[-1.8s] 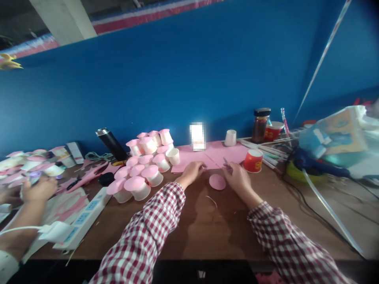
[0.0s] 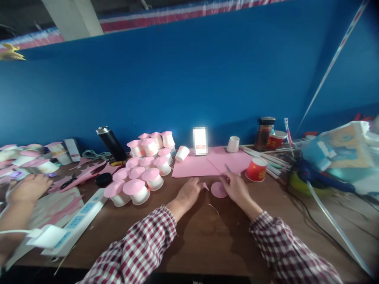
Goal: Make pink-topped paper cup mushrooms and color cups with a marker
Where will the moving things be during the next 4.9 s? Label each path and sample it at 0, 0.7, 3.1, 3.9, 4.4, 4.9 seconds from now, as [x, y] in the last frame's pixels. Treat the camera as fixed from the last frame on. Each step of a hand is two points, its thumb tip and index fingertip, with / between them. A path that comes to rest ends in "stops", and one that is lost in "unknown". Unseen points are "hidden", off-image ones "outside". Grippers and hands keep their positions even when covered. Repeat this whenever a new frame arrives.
white paper cup: [182, 154] [182, 154] [182, 154] [187, 172] [197, 186] [193, 184]
left hand: [203, 187]/[203, 189] [207, 173]/[205, 169] [210, 183]/[211, 177] [188, 175]/[187, 161] [202, 191]/[194, 171] [199, 190]/[189, 170]
right hand: [222, 178]/[221, 176] [222, 177]/[221, 175] [222, 176]/[221, 173] [223, 174]/[222, 170] [226, 175]/[226, 168] [216, 190]/[215, 179]

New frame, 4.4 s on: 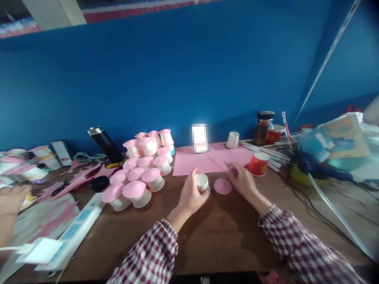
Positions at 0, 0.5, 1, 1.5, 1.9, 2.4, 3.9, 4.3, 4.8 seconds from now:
left hand: [207, 188]/[198, 168] [203, 187]/[192, 167] [201, 186]/[189, 167] [201, 186]/[188, 167] [202, 185]/[187, 166] [204, 187]/[188, 167] [211, 201]/[208, 186] [215, 203]/[217, 189] [220, 202]/[220, 181]
right hand: [229, 170]/[228, 164] [221, 186]/[218, 175] [237, 170]/[236, 164] [261, 187]/[261, 185] [278, 171]/[276, 168] [279, 161]/[277, 161] [213, 191]/[213, 187] [209, 191]/[211, 194] [210, 186]/[213, 193]

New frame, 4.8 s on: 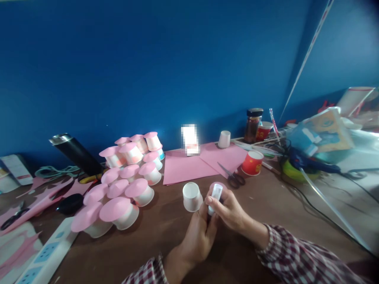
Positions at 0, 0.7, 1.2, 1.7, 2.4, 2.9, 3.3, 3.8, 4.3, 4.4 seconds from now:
glue tube: [215, 198] [228, 178] [225, 178] [222, 181] [219, 180] [214, 182] [213, 185] [214, 186] [216, 181] [216, 181]
small clear glue cap: hidden [216, 217] hidden hidden hidden [173, 195] stops
left hand: [219, 214]/[217, 189] [225, 220]/[226, 220] [171, 183]/[170, 178] [180, 192]/[185, 186] [200, 204]/[186, 177] [206, 205]/[195, 189] stops
right hand: [207, 197]/[211, 203] [231, 167]/[227, 181] [224, 171]/[223, 179] [221, 175]/[221, 180] [219, 178]/[219, 179] [213, 184]/[213, 172] [209, 191]/[209, 179] [210, 192]/[209, 184] [214, 183]/[214, 170] [214, 185]/[214, 170]

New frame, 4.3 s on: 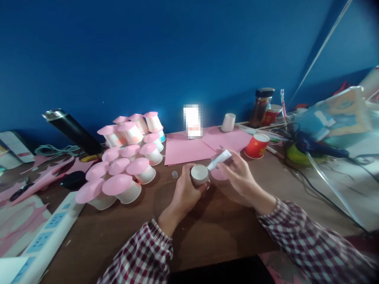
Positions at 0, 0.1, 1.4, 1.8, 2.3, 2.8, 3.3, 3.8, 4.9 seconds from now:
glue tube: [219, 160] [220, 160] [222, 162] [222, 164] [219, 168] [219, 168] [223, 163] [221, 164] [219, 168]
left hand: [207, 183]/[197, 168] [207, 183]/[197, 168] [204, 180]/[196, 165] [206, 181]/[196, 168] [208, 181]/[195, 171] [208, 180]/[198, 172] [209, 181]/[196, 171] [207, 179]/[195, 169] [202, 175]/[194, 163]
right hand: [218, 162]/[218, 149] [218, 164]/[218, 150] [217, 165]/[221, 157] [215, 169]/[222, 163] [212, 172]/[219, 166] [212, 171]/[214, 167] [218, 163]/[220, 164] [216, 166]/[218, 161] [215, 172]/[216, 164]

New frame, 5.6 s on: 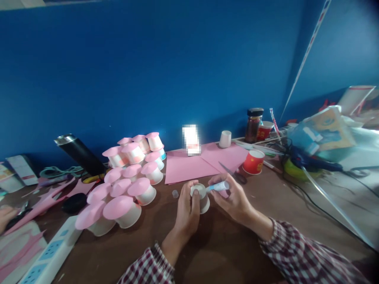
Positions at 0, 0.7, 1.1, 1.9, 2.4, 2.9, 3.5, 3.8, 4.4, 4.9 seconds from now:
glue tube: [219, 187] [218, 188] [218, 187] [222, 179] [222, 180] [221, 184] [222, 194] [220, 198] stops
left hand: [196, 190]/[199, 183] [203, 192]/[198, 183] [203, 192]/[198, 183] [200, 191]/[198, 182] [195, 191]/[197, 183] [206, 198]/[196, 183] [203, 200]/[199, 186] [202, 198]/[200, 191] stops
right hand: [214, 191]/[214, 184] [213, 193]/[212, 185] [213, 192]/[213, 184] [217, 180]/[221, 177] [216, 180]/[220, 177] [218, 178]/[217, 168] [214, 190]/[210, 181] [213, 195]/[204, 181] stops

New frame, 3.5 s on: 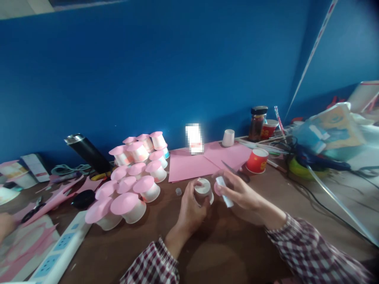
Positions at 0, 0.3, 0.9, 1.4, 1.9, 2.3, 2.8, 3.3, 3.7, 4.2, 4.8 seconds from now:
glue tube: [224, 192] [222, 196] [221, 197] [222, 196] [223, 186] [225, 180] [229, 175] [233, 182] [230, 196] [230, 210] [234, 220]
small clear glue cap: [178, 192] [178, 192] [178, 192] [178, 192] [178, 192] [178, 192] [178, 192] [185, 194] [192, 196] [210, 209] [214, 217]
left hand: [205, 197]/[202, 184] [205, 195]/[203, 188] [205, 196]/[205, 191] [205, 196]/[205, 190] [205, 196]/[199, 180] [207, 197]/[199, 180] [209, 197]/[199, 181] [180, 188]/[181, 183] [188, 194]/[187, 190] [207, 209]/[205, 205] [215, 215]/[213, 213]
right hand: [217, 188]/[213, 179] [216, 192]/[207, 179] [215, 194]/[205, 179] [216, 194]/[205, 178] [218, 178]/[213, 175] [225, 171]/[219, 172] [232, 174]/[232, 172] [235, 184]/[235, 178] [231, 201]/[232, 191] [231, 219]/[230, 205] [231, 225]/[231, 214]

